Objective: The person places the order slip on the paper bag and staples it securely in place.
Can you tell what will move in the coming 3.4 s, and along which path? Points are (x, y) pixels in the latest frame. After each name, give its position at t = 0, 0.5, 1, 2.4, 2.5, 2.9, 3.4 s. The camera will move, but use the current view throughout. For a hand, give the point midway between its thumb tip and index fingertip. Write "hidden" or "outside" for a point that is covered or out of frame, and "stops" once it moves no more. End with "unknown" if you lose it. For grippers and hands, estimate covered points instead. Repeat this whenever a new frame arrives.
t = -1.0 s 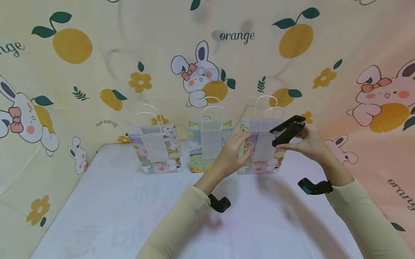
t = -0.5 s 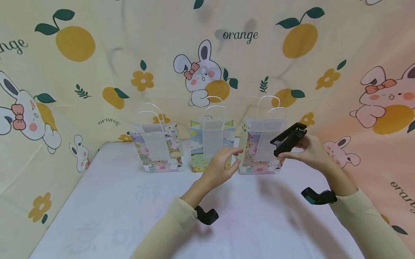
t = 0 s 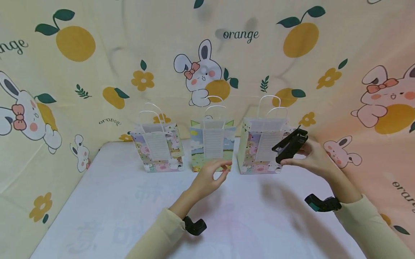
black stapler: (290, 145) (288, 156) (283, 167) (284, 185) (283, 186) (285, 190) (284, 192)
left hand: (234, 167) (225, 172) (220, 174) (210, 180) (209, 180) (207, 180) (206, 180)
right hand: (286, 151) (286, 162) (283, 172) (288, 184) (288, 185) (290, 188) (290, 188)

